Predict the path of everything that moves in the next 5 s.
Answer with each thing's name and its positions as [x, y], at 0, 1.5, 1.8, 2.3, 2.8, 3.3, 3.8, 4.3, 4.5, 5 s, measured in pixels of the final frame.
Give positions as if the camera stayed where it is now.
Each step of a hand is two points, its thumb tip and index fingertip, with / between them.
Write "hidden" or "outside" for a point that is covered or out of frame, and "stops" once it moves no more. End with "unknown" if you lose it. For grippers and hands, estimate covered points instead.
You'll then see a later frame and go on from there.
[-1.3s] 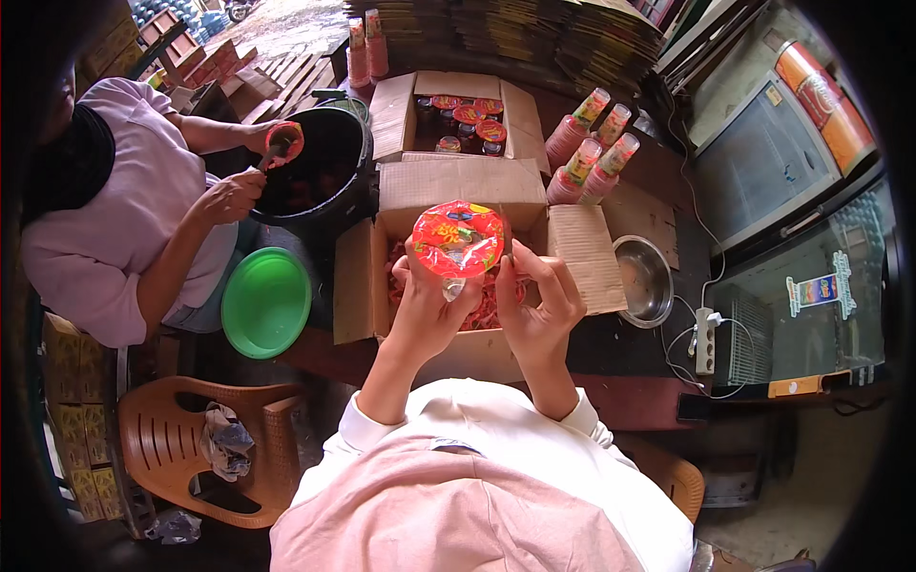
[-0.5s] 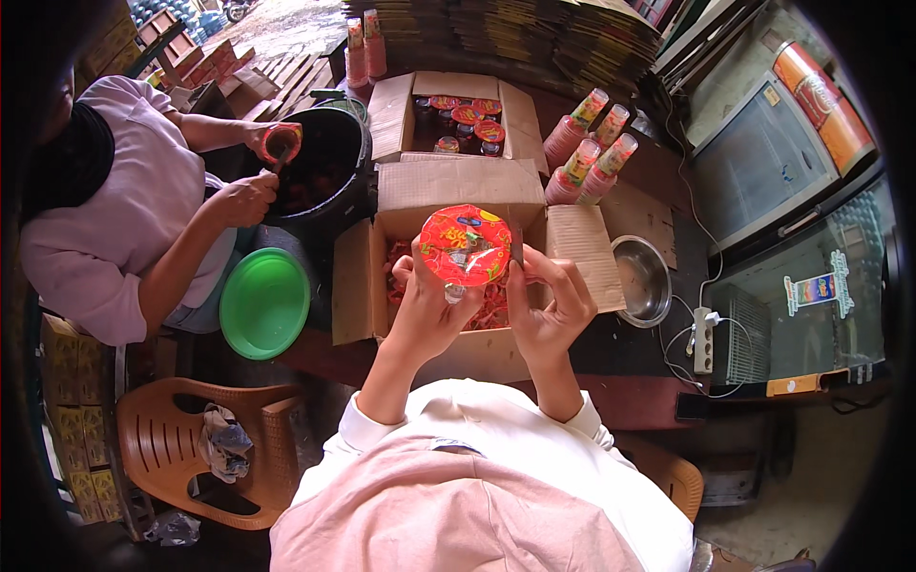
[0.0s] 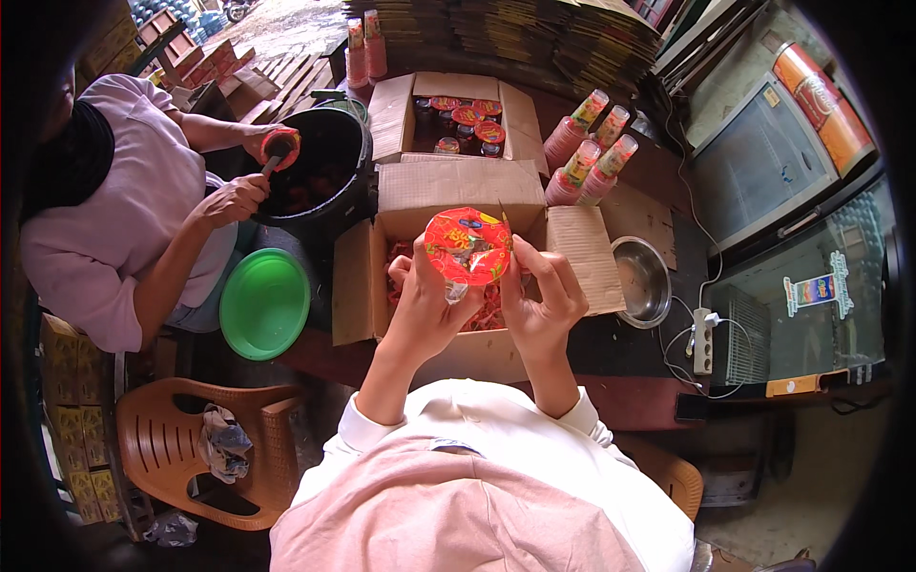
left hand: [483, 288]/[455, 235] [493, 311]/[488, 257] [495, 282]/[469, 231] [493, 298]/[485, 252] [485, 306]/[485, 265] [482, 305]/[480, 264] [483, 309]/[484, 266] [489, 290]/[455, 230] [489, 290]/[456, 232] [491, 298]/[467, 237]

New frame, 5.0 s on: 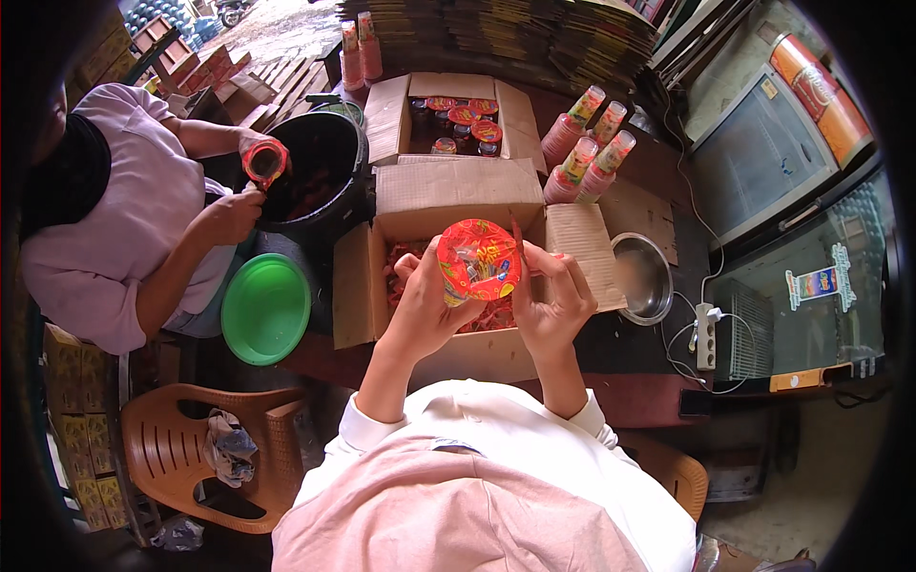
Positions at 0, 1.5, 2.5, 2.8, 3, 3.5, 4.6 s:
clear plastic cup with red film lid: [477, 263] [450, 254] [452, 260] [453, 265] [453, 267] [450, 262] [405, 263]
flat metal cutter blade: [518, 246] [525, 214] [497, 234] [491, 244] [492, 244] [494, 237] [507, 220]
left hand: [488, 300]/[463, 240] [462, 277]/[447, 233] [455, 290]/[448, 241] [456, 295]/[448, 246] [455, 299]/[448, 246] [474, 294]/[450, 242] [432, 289]/[421, 244]
right hand: [523, 262]/[527, 243] [520, 247]/[513, 231] [506, 262]/[503, 258] [502, 268]/[503, 267] [503, 269]/[503, 268] [501, 262]/[499, 260] [487, 255]/[499, 233]

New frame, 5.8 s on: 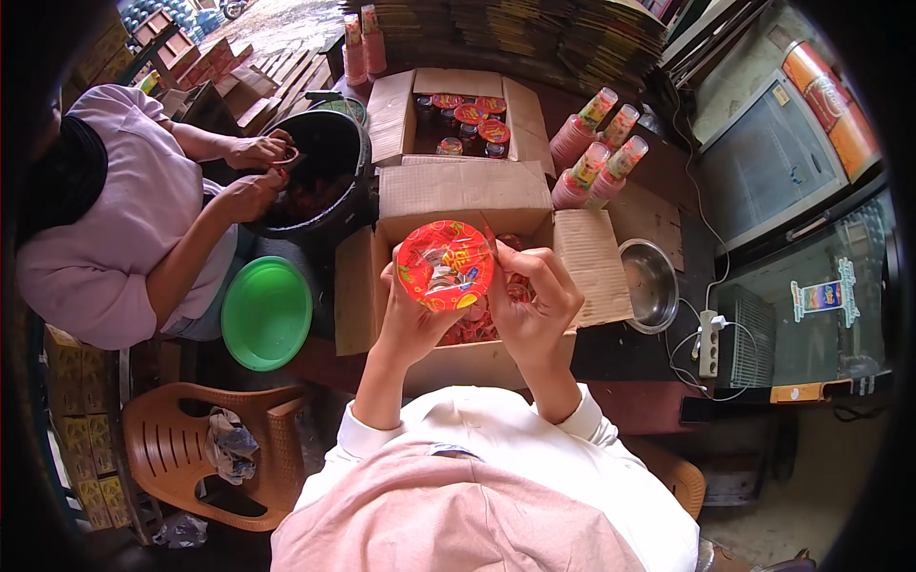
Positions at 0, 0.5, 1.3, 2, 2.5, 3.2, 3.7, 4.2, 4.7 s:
clear plastic cup with red film lid: [445, 267] [441, 265] [456, 273] [466, 278] [472, 280] [467, 279] stops
flat metal cutter blade: [492, 246] [504, 261] [508, 262] [511, 262] [521, 254] [516, 263] [525, 264] stops
left hand: [469, 306]/[443, 254] [466, 309]/[450, 262] [483, 317]/[456, 260] [484, 316]/[457, 258] [491, 315]/[476, 260] [489, 306]/[492, 275] [487, 307]/[486, 271] [483, 310]/[487, 283] [475, 308]/[479, 271]
right hand: [491, 262]/[497, 245] [502, 272]/[512, 264] [508, 273]/[516, 264] [509, 274]/[517, 263] [510, 271]/[522, 254] [511, 276]/[520, 264] stops

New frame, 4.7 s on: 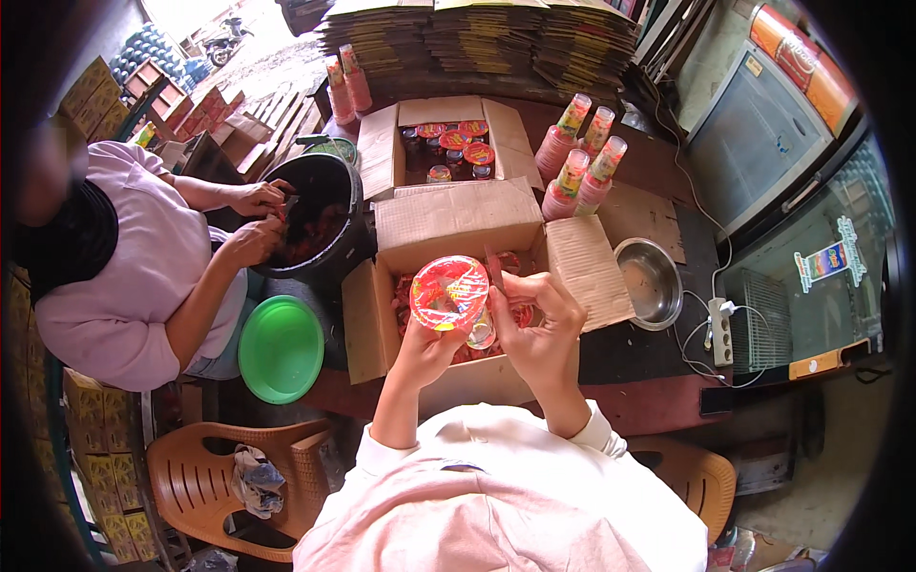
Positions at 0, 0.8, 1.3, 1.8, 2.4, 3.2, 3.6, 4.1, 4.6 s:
clear plastic cup with red film lid: [454, 300] [455, 299] [439, 303] [430, 314] [440, 316] [431, 298] [425, 320] [409, 324] [426, 316]
flat metal cutter blade: [495, 273] [510, 254] [552, 297] [558, 302] [581, 326] [583, 318] [583, 318] [590, 321] [554, 293]
left hand: [469, 326]/[470, 290] [465, 318]/[463, 283] [431, 307]/[446, 269] [423, 320]/[437, 281] [440, 318]/[445, 285] [441, 310]/[430, 276] [435, 329]/[426, 300] [420, 338]/[409, 302] [446, 337]/[426, 301]
right hand: [497, 292]/[503, 278] [504, 275]/[513, 252] [547, 298]/[551, 279] [551, 302]/[560, 283] [581, 326]/[594, 308] [535, 321]/[538, 288] [551, 331]/[571, 292] [585, 329]/[611, 325] [551, 308]/[559, 289]

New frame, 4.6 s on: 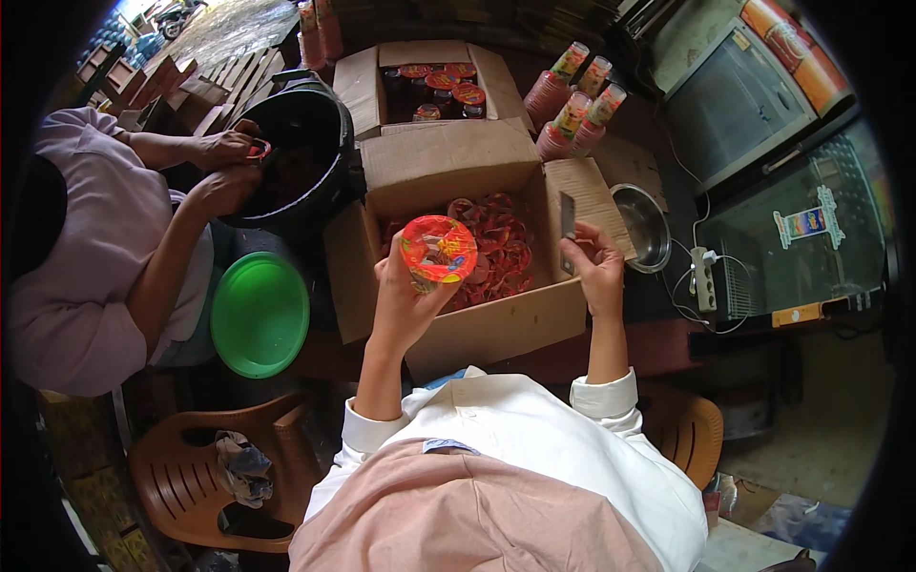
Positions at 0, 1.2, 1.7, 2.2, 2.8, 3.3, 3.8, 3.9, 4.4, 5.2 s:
flat metal cutter blade: [567, 229] [462, 242] [454, 236] [452, 242] [446, 230] [460, 213] [440, 214] [437, 214] [455, 200] [447, 196]
left hand: [461, 277]/[435, 238] [451, 266]/[406, 230] [455, 269]/[419, 232] [447, 266]/[407, 230] [450, 266]/[415, 232] [446, 260]/[406, 231] [448, 264]/[411, 226] [446, 260]/[413, 225] [453, 276]/[438, 238] [449, 286]/[445, 255]
right hand: [562, 245]/[569, 225] [488, 251]/[472, 211] [480, 240]/[460, 205] [486, 245]/[465, 198] [478, 232]/[464, 186] [458, 240]/[460, 217] [453, 233]/[455, 227] [457, 231]/[455, 224] [471, 218]/[470, 211] [457, 212]/[458, 207]

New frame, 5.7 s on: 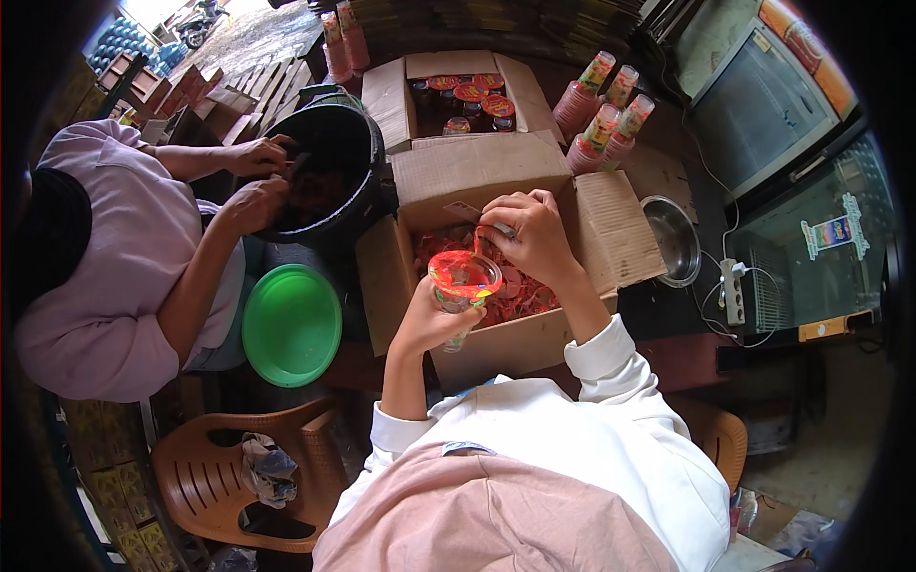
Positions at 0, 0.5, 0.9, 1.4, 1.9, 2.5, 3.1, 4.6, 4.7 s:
clear plastic cup with red film lid: [461, 282] [456, 275] [461, 277] [467, 281] [473, 282] [476, 286] [481, 278] [482, 277] [475, 272]
flat metal cutter blade: [475, 216] [517, 215] [496, 258] [484, 267] [486, 268] [484, 265] [502, 233] [492, 232] [488, 234]
left hand: [483, 314]/[477, 275] [483, 303]/[474, 269] [484, 304]/[477, 270] [489, 309]/[481, 272] [494, 311]/[487, 274] [496, 316]/[491, 275] [497, 307]/[477, 261] [488, 302]/[474, 255] [486, 301]/[468, 253]
right hand: [484, 230]/[487, 226] [521, 239]/[521, 229] [531, 260]/[516, 254] [513, 274]/[512, 265] [513, 275]/[515, 266] [511, 268]/[499, 254] [503, 259]/[507, 245] [499, 262]/[507, 254] [498, 257]/[505, 254]

